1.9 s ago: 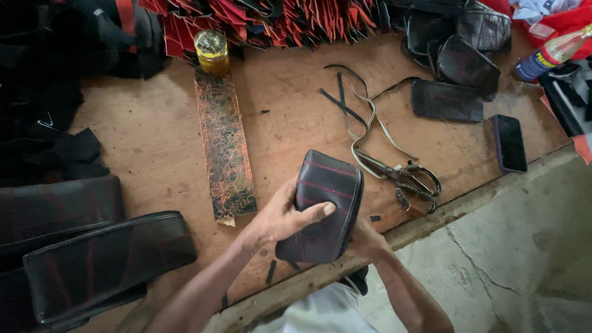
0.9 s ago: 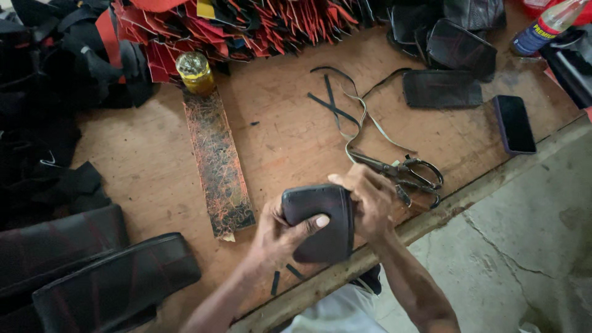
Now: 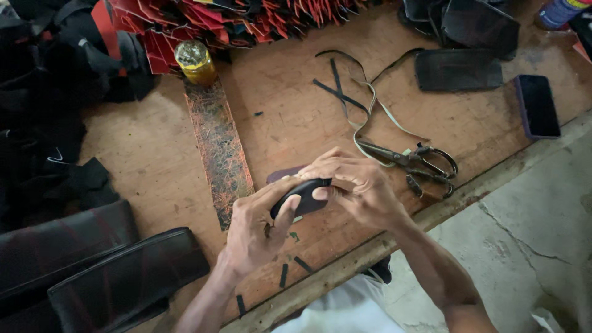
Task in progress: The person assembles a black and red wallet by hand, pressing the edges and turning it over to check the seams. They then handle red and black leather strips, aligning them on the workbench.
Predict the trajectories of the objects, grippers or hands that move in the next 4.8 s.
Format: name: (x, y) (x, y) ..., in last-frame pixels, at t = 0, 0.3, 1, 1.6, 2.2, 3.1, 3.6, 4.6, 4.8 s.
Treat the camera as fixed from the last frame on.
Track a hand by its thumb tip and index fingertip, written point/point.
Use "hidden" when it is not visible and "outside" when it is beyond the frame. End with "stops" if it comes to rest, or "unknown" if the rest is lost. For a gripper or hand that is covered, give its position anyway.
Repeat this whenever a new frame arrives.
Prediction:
black wallet with red stitching: (301, 192) (276, 173) (291, 184) (293, 199) (306, 194) (315, 206) (344, 203) (321, 208) (317, 213)
left hand: (296, 199)/(296, 179) (247, 177)/(241, 147) (283, 222)/(249, 169) (283, 211)/(282, 190) (271, 200)/(282, 185) (302, 195)/(304, 189) (333, 199)/(331, 189) (307, 226)/(290, 198) (300, 204)/(294, 183)
right hand: (312, 196)/(305, 175) (283, 214)/(312, 146) (299, 213)/(286, 170) (311, 211)/(301, 184) (319, 219)/(306, 173) (319, 202)/(316, 170) (352, 197)/(348, 177) (339, 226)/(317, 173) (320, 211)/(311, 181)

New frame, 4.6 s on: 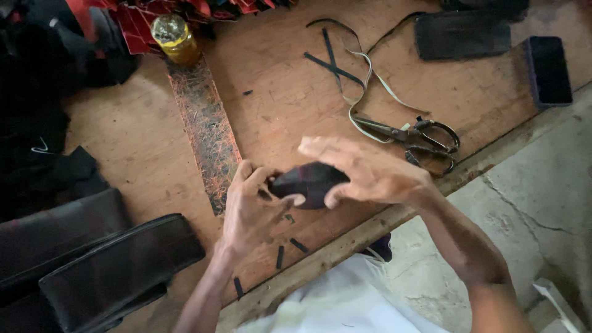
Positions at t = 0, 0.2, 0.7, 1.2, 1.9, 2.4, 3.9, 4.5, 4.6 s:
black wallet with red stitching: (310, 184) (305, 189) (306, 192) (332, 187) (344, 181) (304, 187) (315, 169) (312, 148) (316, 164)
left hand: (296, 204)/(278, 176) (286, 181)/(280, 160) (287, 184)/(288, 177) (318, 180)/(317, 178) (332, 203)/(324, 182) (290, 215)/(285, 171) (313, 194)/(310, 172) (314, 199)/(295, 139) (314, 191)/(300, 140)
right hand: (329, 201)/(304, 148) (308, 187)/(299, 157) (304, 172)/(296, 153) (333, 183)/(331, 164) (354, 200)/(345, 160) (315, 204)/(311, 159) (332, 199)/(326, 174) (329, 161)/(325, 142) (336, 169)/(333, 138)

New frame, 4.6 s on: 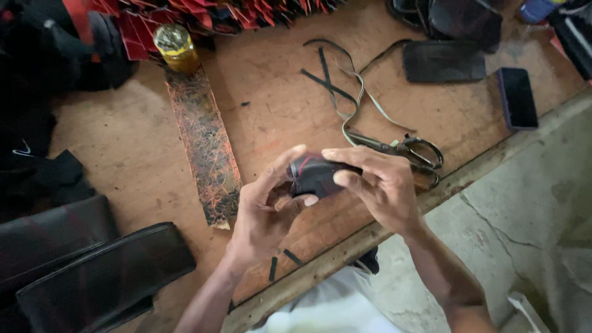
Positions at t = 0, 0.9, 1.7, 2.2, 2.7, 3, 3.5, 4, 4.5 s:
black wallet with red stitching: (316, 176) (303, 189) (296, 200) (295, 165) (285, 154) (270, 158) (274, 157) (292, 160) (289, 160)
left hand: (313, 202)/(302, 152) (296, 185)/(298, 166) (300, 210)/(305, 137) (298, 192)/(303, 141) (303, 193)/(254, 139) (282, 173)/(258, 145) (227, 148)/(236, 147) (253, 155)/(250, 148) (258, 165)/(260, 160)
right hand: (336, 181)/(334, 151) (306, 186)/(309, 165) (320, 184)/(285, 172) (309, 171)/(295, 166) (291, 161)/(292, 148) (279, 152)/(283, 137) (320, 126)/(324, 82) (331, 135)/(322, 126) (336, 168)/(323, 116)

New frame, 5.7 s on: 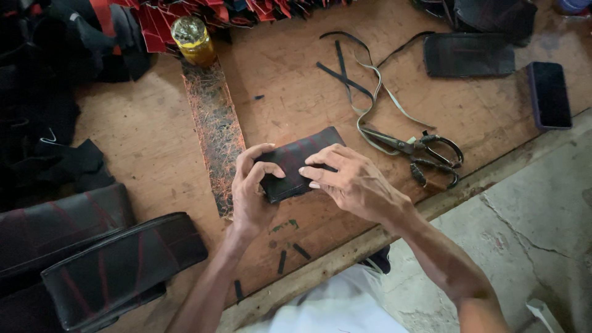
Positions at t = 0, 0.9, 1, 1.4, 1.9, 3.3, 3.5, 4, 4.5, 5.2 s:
black wallet with red stitching: (301, 165) (299, 170) (299, 172) (305, 158) (316, 169) (312, 162) (316, 161) (321, 148) (323, 174) (298, 147)
left hand: (284, 189)/(278, 175) (283, 193)/(279, 178) (292, 194)/(277, 179) (286, 176)/(265, 156) (265, 162)/(278, 160) (299, 157)/(291, 143) (300, 182)/(295, 146) (289, 156)/(290, 139) (325, 162)/(314, 126) (285, 126)/(288, 121)
right hand: (314, 187)/(302, 171) (303, 174)/(303, 169) (314, 153)/(311, 152) (381, 123)/(400, 113) (376, 172)/(384, 133) (326, 168)/(325, 126) (337, 175)/(334, 119) (344, 158)/(374, 102) (348, 133)/(354, 122) (318, 212)/(321, 161)

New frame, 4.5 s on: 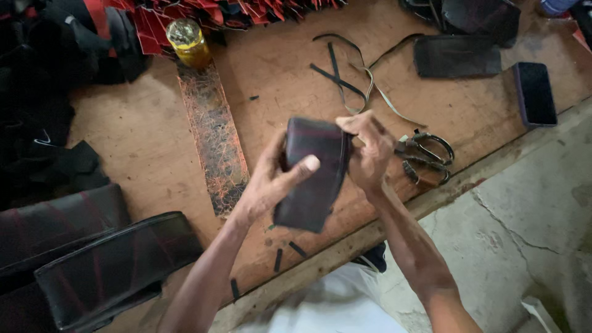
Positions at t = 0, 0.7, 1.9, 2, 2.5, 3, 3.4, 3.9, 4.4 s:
black wallet with red stitching: (313, 175) (288, 149) (292, 156) (290, 155) (287, 138) (293, 149) (271, 139) (279, 142) (280, 147)
left hand: (314, 162)/(304, 128) (276, 129)/(279, 124) (288, 129)/(294, 134) (282, 127)/(289, 131) (290, 159)/(270, 114) (294, 194)/(262, 120) (294, 176)/(266, 126) (291, 168)/(265, 123) (283, 176)/(272, 135)
right hand: (336, 134)/(341, 123) (309, 212)/(311, 162) (312, 224)/(306, 203) (315, 219)/(308, 192) (329, 167)/(328, 157) (346, 142)/(344, 134) (314, 179)/(317, 170) (320, 202)/(314, 151) (318, 220)/(319, 138)

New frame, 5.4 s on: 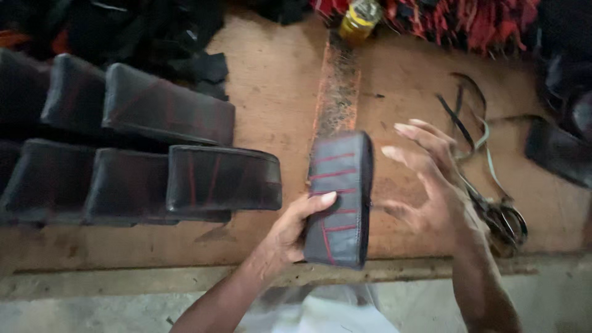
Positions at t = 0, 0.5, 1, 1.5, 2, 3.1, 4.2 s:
black wallet with red stitching: (339, 200) (324, 182) (322, 173) (326, 172) (322, 175) (321, 173) (325, 180)
left hand: (331, 197)/(348, 192) (325, 198)/(320, 173) (315, 180)/(336, 185) (314, 182)/(334, 188) (314, 183)/(337, 186) (320, 186)/(348, 183) (318, 189)/(336, 191)
right hand: (377, 208)/(393, 153) (388, 207)/(372, 186) (326, 227)/(325, 184) (335, 225)/(334, 191) (319, 227)/(310, 185) (305, 240)/(294, 198) (327, 211)/(318, 179)

